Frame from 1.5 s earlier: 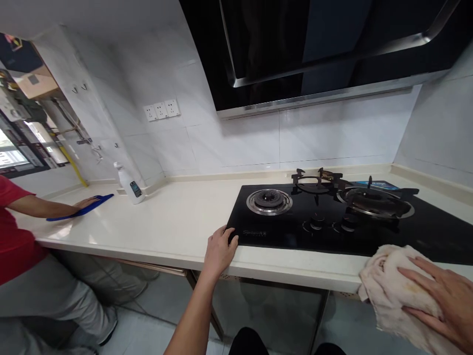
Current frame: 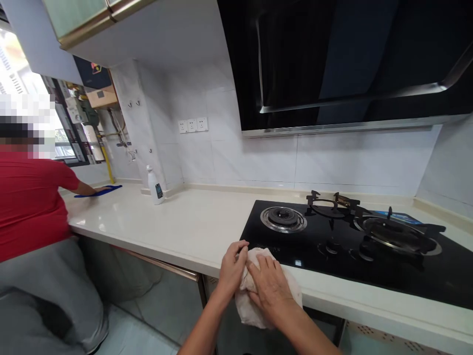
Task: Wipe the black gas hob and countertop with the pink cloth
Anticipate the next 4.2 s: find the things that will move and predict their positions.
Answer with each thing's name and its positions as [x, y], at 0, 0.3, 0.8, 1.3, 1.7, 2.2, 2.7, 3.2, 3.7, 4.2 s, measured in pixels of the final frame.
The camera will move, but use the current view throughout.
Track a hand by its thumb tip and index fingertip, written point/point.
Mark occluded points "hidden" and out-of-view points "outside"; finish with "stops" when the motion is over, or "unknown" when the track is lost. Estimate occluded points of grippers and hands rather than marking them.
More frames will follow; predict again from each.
pink cloth: [262, 288] [264, 298] [274, 294] [232, 280] [214, 269] [203, 258] [224, 256] [289, 274] [268, 246] [223, 237]
left hand: [244, 248]/[249, 243] [274, 282]/[266, 253] [294, 299]/[281, 268] [234, 259]/[235, 252] [222, 255]/[220, 255] [222, 239]/[215, 234] [243, 235]/[241, 232] [323, 267]/[324, 257] [287, 238]/[285, 232] [238, 226]/[237, 224]
right hand: [251, 290]/[246, 262] [266, 295]/[251, 261] [307, 271]/[305, 258] [308, 271]/[305, 258] [307, 271]/[304, 257] [307, 271]/[303, 258] [310, 270]/[304, 258] [324, 261]/[315, 251] [313, 269]/[310, 258] [312, 269]/[309, 258]

